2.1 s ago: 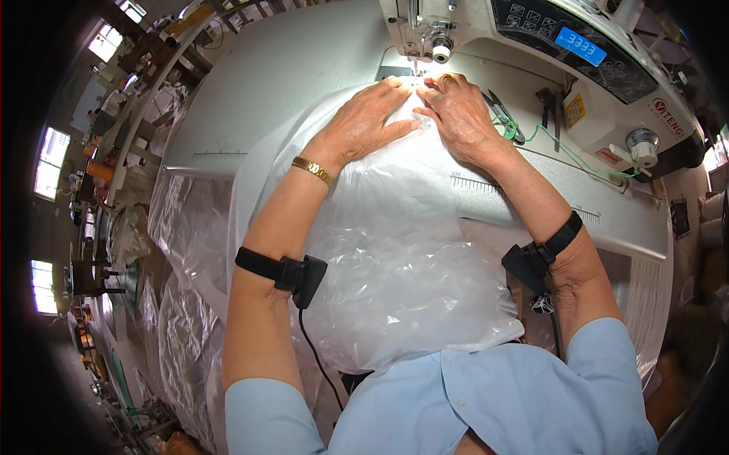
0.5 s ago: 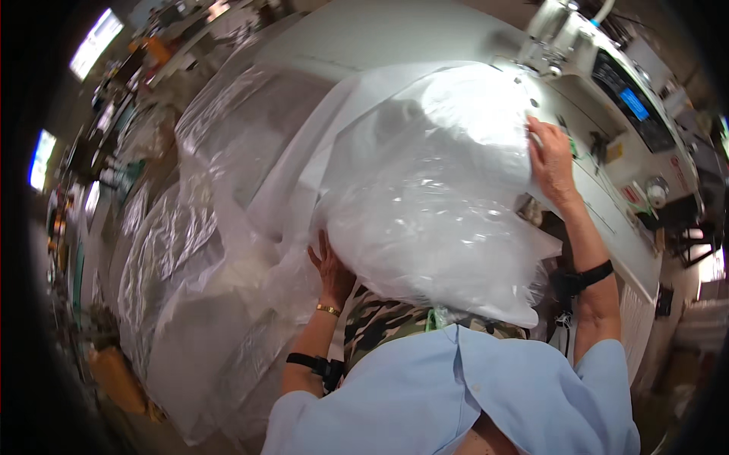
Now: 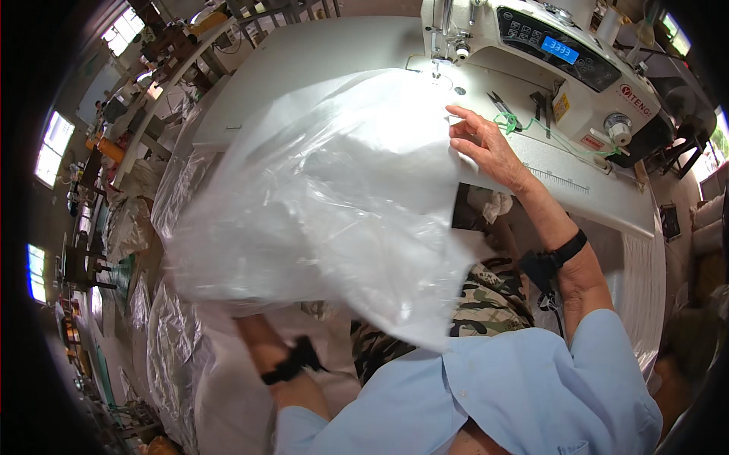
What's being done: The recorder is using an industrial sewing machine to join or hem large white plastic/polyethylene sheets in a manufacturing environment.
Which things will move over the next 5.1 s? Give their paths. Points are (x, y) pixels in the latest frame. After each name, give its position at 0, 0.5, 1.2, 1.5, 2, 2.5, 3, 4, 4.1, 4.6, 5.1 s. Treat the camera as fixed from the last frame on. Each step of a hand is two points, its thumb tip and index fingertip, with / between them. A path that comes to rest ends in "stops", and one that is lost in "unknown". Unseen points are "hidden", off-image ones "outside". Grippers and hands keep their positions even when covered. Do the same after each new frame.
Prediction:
white plastic sheet with clear liner: (336, 199) (329, 198) (330, 202) (342, 209) (345, 209) (344, 213) (338, 221) (326, 233) (325, 228) (326, 217) (339, 203)
left hand: (198, 265)/(188, 254) (198, 261)/(190, 237) (404, 215)/(406, 209) (348, 247)/(340, 249) (420, 243)/(413, 231) (425, 237)/(420, 241) (420, 251)/(420, 250) (405, 251)/(404, 237) (405, 254)/(406, 231) (408, 251)/(412, 223) (422, 257)/(425, 241)
right hand: (453, 142)/(446, 112) (444, 152)/(440, 111) (411, 223)/(406, 220) (417, 255)/(403, 254) (417, 270)/(412, 271) (420, 279)/(425, 285) (419, 293)/(436, 296) (414, 269)/(419, 263) (414, 238)/(413, 240) (392, 243)/(394, 235) (434, 130)/(436, 115)

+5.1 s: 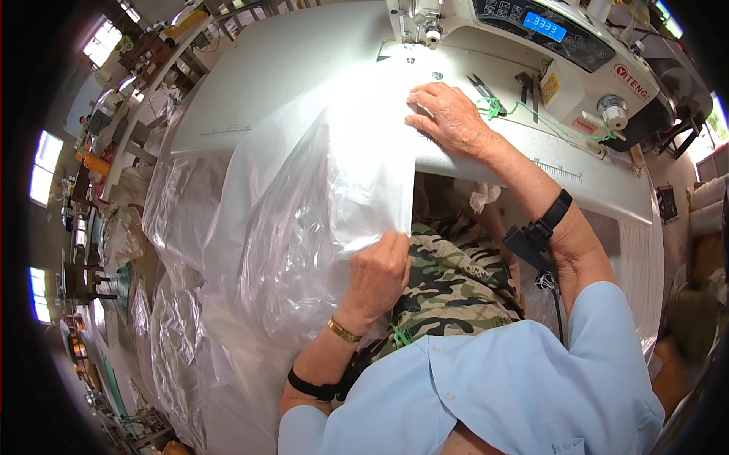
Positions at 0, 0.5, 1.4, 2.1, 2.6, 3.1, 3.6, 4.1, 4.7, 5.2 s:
white plastic sheet with clear liner: (313, 205) (305, 173) (301, 170) (288, 206) (289, 201) (297, 179) (228, 150) (295, 168) (300, 175) (306, 178)
left hand: (403, 255)/(404, 239) (399, 176)/(393, 174) (409, 193)/(419, 136) (249, 341)/(233, 318) (334, 288)/(335, 288) (278, 264)/(274, 259) (137, 211)/(120, 204) (347, 311)/(346, 285) (220, 260)/(192, 241) (293, 196)/(289, 174)
right hand: (409, 119)/(412, 103) (407, 116)/(412, 90) (411, 101)/(410, 87) (403, 176)/(403, 167) (354, 222)/(362, 231) (362, 217)/(370, 228) (377, 253)/(356, 255) (369, 227)/(369, 233) (394, 258)/(381, 254) (407, 235)/(397, 233)

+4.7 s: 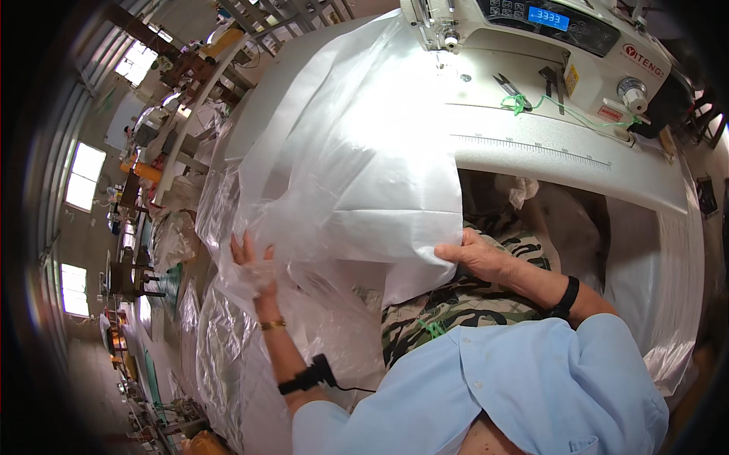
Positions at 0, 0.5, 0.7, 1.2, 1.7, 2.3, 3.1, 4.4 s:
white plastic sheet with clear liner: (347, 176) (353, 179) (353, 171) (338, 181) (341, 196) (349, 206) (358, 184) (343, 202)
left hand: (273, 256)/(247, 237) (341, 195)/(337, 175) (333, 182)/(327, 181) (329, 214)/(315, 211) (334, 241)/(326, 226) (357, 235)/(344, 223) (436, 245)/(425, 229) (433, 251)/(432, 249)
right hand: (435, 250)/(424, 248) (448, 229)/(439, 229) (462, 229)/(458, 222) (396, 181)/(385, 185) (372, 216)/(369, 232) (423, 246)/(428, 254) (420, 268)/(411, 274) (435, 277)/(438, 275)

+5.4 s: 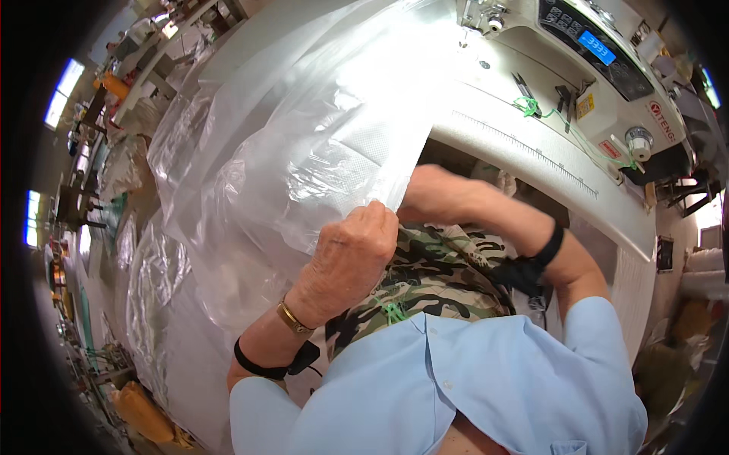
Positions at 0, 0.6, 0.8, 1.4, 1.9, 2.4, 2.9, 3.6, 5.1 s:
white plastic sheet with clear liner: (313, 148) (328, 156) (329, 152) (347, 112) (338, 91) (333, 98) (333, 129) (357, 165) (332, 131)
left hand: (377, 233)/(378, 233) (385, 250)/(400, 207) (384, 253)/(401, 211) (397, 227)/(410, 210) (429, 130)/(430, 133) (451, 87)/(450, 83) (400, 273)/(411, 258) (338, 244)/(283, 207) (169, 60)/(180, 30)
right hand: (388, 217)/(378, 204) (455, 86)/(448, 84) (444, 88)/(445, 83) (445, 83)/(454, 74) (450, 81)/(460, 78) (454, 78)/(457, 73) (463, 101)/(470, 102) (498, 228)/(467, 194) (350, 198)/(340, 201)

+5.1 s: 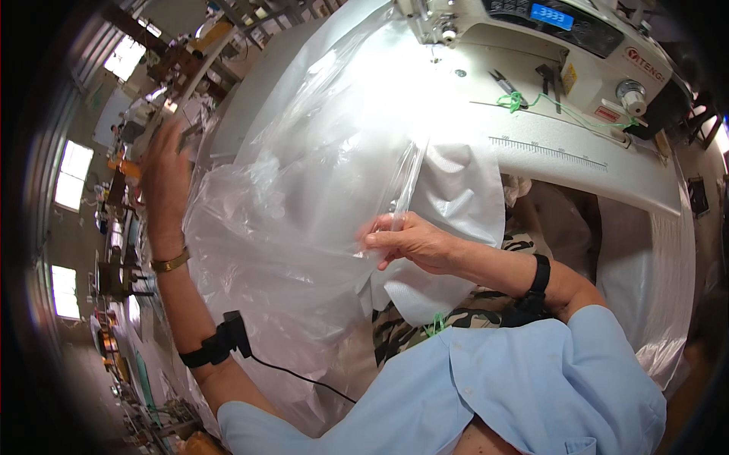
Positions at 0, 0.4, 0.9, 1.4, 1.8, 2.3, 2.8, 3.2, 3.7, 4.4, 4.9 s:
white plastic sheet with clear liner: (336, 182) (350, 192) (348, 205) (341, 204) (345, 209) (345, 205) (328, 213) (335, 196) (322, 150) (335, 189) (342, 166)
left hand: (176, 152)/(176, 125) (322, 187)/(321, 159) (375, 199)/(382, 180) (420, 219)/(411, 216) (416, 218)/(417, 223) (441, 221)/(441, 227) (426, 243)/(425, 239) (393, 242)/(393, 241) (370, 244)/(380, 235) (402, 268)/(409, 234) (401, 255)/(414, 231)
right hand: (366, 238)/(360, 242) (379, 270)/(380, 281) (411, 223)/(413, 221) (402, 248)/(393, 248) (486, 207)/(495, 188) (459, 245)/(457, 247) (425, 304)/(440, 301) (422, 289)/(416, 275) (326, 276)/(315, 267) (428, 115)/(423, 109) (421, 109)/(421, 101)

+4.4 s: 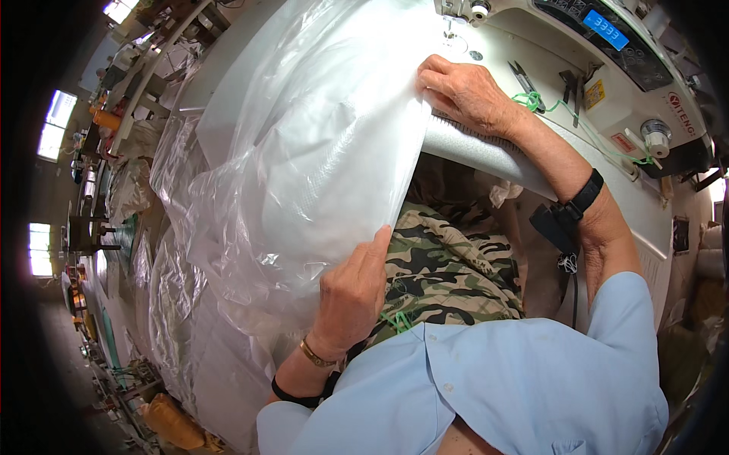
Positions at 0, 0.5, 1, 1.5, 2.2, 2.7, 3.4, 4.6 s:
white plastic sheet with clear liner: (308, 165) (319, 138) (327, 105) (313, 107) (327, 139) (326, 158) (336, 132) (281, 130)
left hand: (373, 266)/(386, 230) (373, 249)/(391, 225) (400, 163)/(407, 158) (421, 82)/(425, 78) (355, 270)/(356, 254) (284, 238)/(282, 228) (214, 204)/(217, 201) (416, 160)/(439, 144)
right hand: (430, 95)/(425, 86) (422, 86)/(424, 77) (429, 82)/(427, 67) (433, 73)/(429, 57) (477, 159)/(479, 134) (507, 166)/(487, 150) (498, 170)/(478, 165) (391, 207)/(383, 203)

